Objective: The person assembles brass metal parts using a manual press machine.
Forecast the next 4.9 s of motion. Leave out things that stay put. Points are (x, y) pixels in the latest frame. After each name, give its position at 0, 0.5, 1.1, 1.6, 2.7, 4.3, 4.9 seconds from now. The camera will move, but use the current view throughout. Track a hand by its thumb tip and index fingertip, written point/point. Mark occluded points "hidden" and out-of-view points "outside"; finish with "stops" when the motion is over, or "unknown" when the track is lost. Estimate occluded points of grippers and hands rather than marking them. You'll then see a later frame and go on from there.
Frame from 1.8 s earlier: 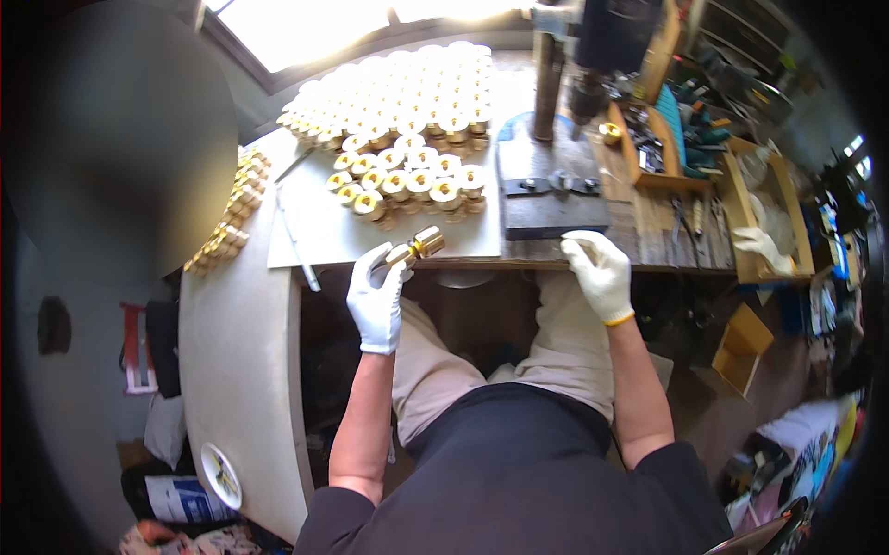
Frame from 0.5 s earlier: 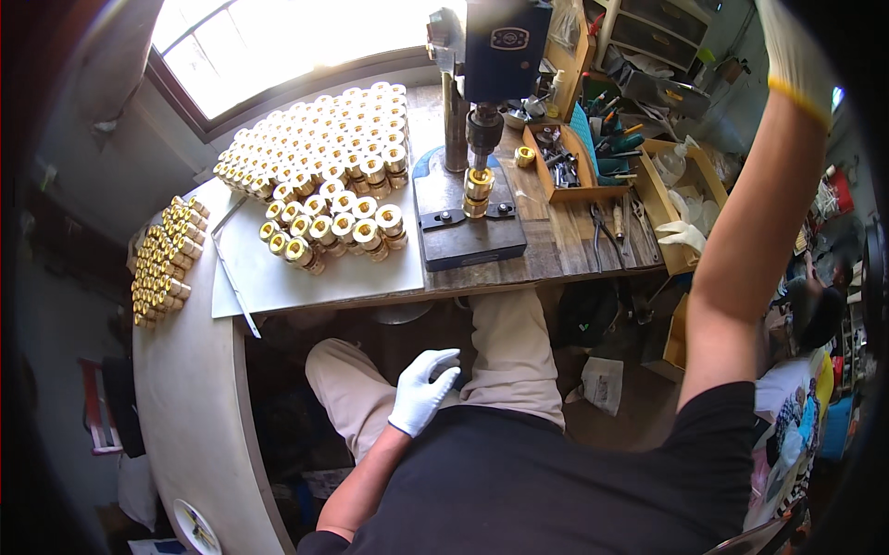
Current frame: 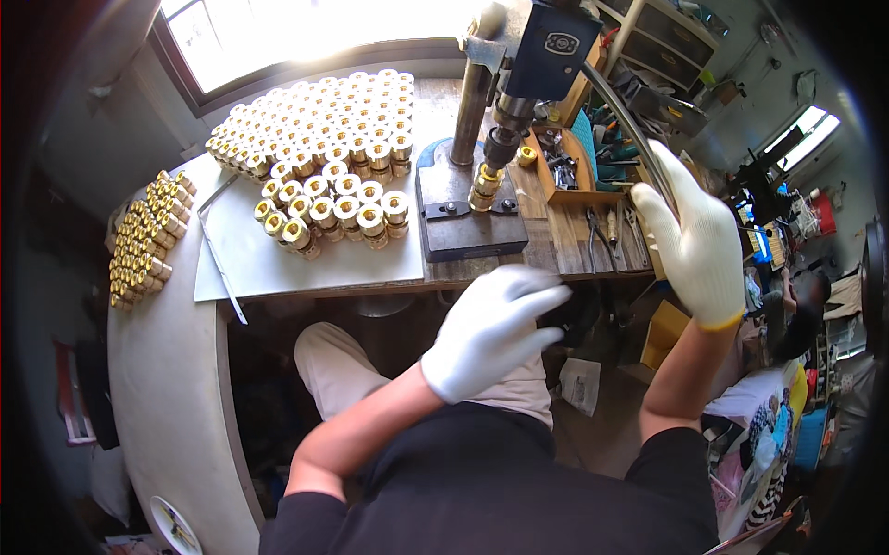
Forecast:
brass fitting: (485, 187) (485, 187) (485, 187) (485, 187) (375, 244) (361, 254) (361, 254)
brass fitting: (371, 223) (371, 223) (371, 223) (355, 209) (334, 271) (479, 190) (479, 190)
metal press lever with red knob: (632, 132) (606, 133) (665, 107) outside outside hidden (613, 127)
left hand: (551, 338)/(569, 296) (679, 297)/(682, 252) (413, 255)/(394, 220) (388, 240)/(373, 211) (323, 301)/(299, 280) (460, 363)/(457, 337) (697, 302)/(707, 247)
right hand: (648, 191)/(657, 150) (582, 175)/(593, 151) (717, 176)/(731, 152) (538, 155)/(545, 136) (370, 257)/(374, 231) unknown

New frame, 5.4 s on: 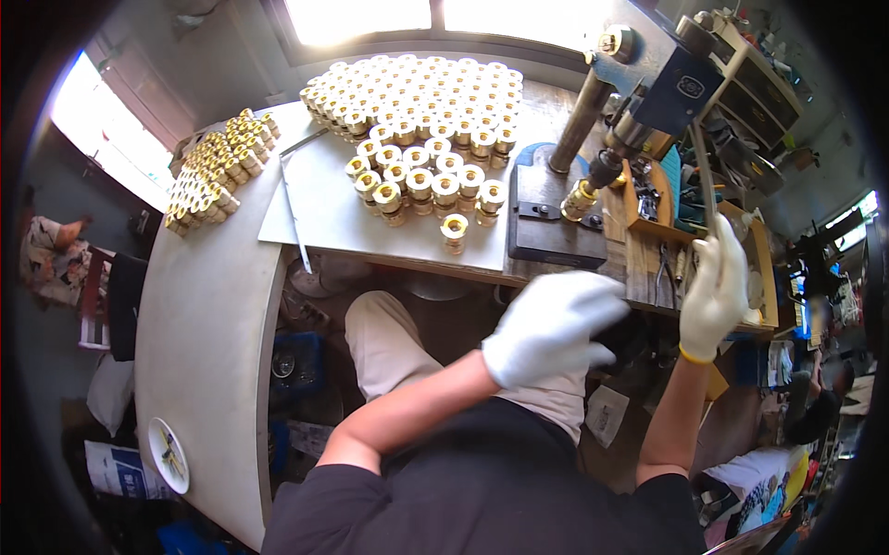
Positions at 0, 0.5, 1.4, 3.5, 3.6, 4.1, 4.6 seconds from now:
brass fitting: (578, 201) (578, 201) (569, 223) (477, 226) stops
brass fitting: (389, 201) (358, 192) (388, 242) (585, 198) stops
metal press lever with red knob: (704, 180) (772, 53) (772, 53) (770, 90) (755, 161) (729, 177) (698, 182)
left hand: (601, 346)/(622, 300) (396, 209)/(386, 184) (381, 263)/(363, 244) (536, 366)/(539, 337) (544, 369)/(549, 341) (771, 363)/(783, 310) (683, 393)/(705, 356)
right hand: (718, 241)/(725, 214) (789, 128)/(789, 104) (566, 226)/(574, 210) unknown

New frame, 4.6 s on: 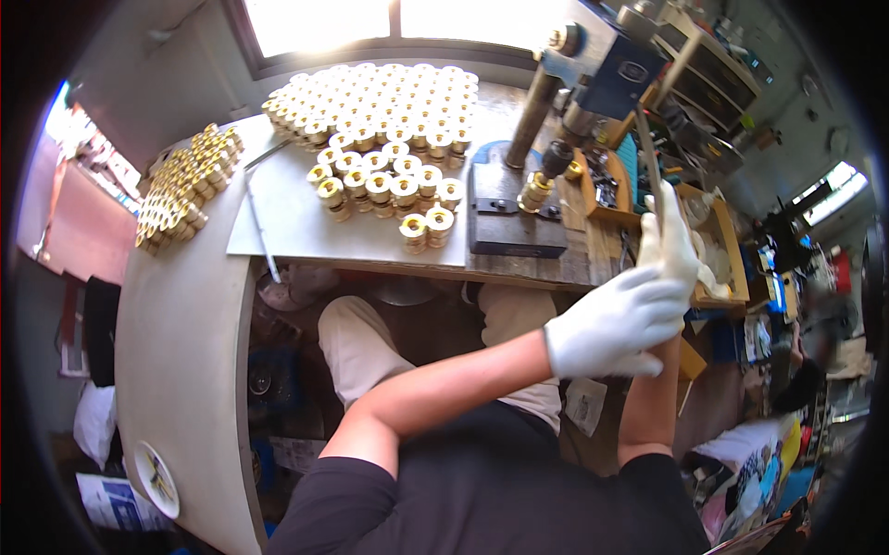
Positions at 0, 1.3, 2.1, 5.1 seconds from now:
brass fitting: (535, 191) (538, 202) (430, 244) (418, 237)
brass fitting: (379, 191) (370, 225) (362, 240) (530, 191)
metal press lever with red knob: (650, 164) (715, 33) (715, 33) (730, 62)
left hand: (655, 368)/(672, 329) (360, 240)/(346, 223) (348, 263)/(331, 241) (440, 338)/(435, 307)
right hand: (650, 216)/(668, 185) (529, 204)/(542, 190) (427, 266)/(442, 226) (780, 100)/(786, 74)

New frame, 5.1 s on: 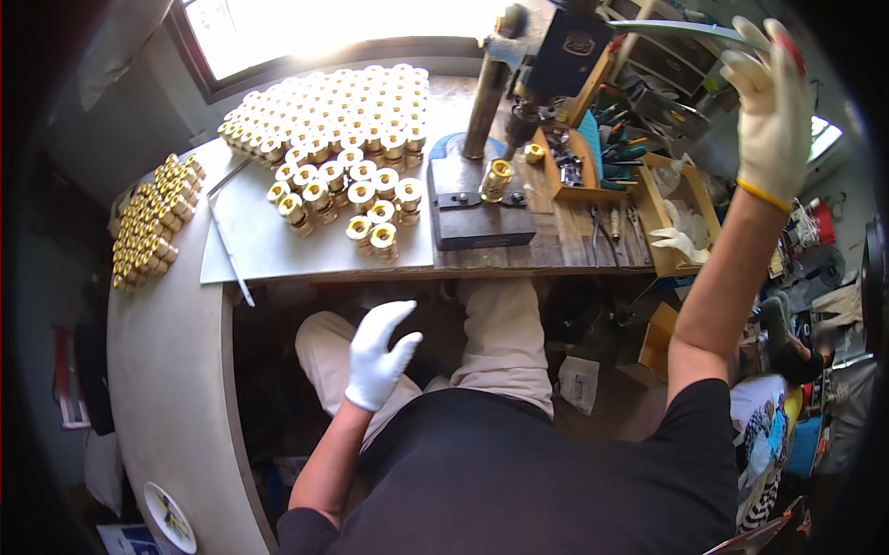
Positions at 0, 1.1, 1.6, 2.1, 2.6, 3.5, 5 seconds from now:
brass fitting: (360, 233) hidden hidden (299, 235) hidden hidden hidden
brass fitting: (383, 240) (383, 240) (418, 224) (347, 251) (178, 250) (182, 251) hidden
brass fitting: (496, 180) (425, 226) hidden hidden hidden hidden hidden
left hand: (421, 339)/(411, 308) (402, 267)/(389, 209) (430, 249)/(410, 213) (366, 265)/(341, 241) (190, 248)/(174, 246) (214, 265)/(200, 237) (186, 248)/(181, 247)
right hand: (751, 65)/(756, 39) (419, 236)/(429, 219) (450, 235)/(448, 216) (491, 239)/(484, 229) (506, 245)/(497, 238) (510, 244)/(501, 237) (492, 241)/(484, 233)

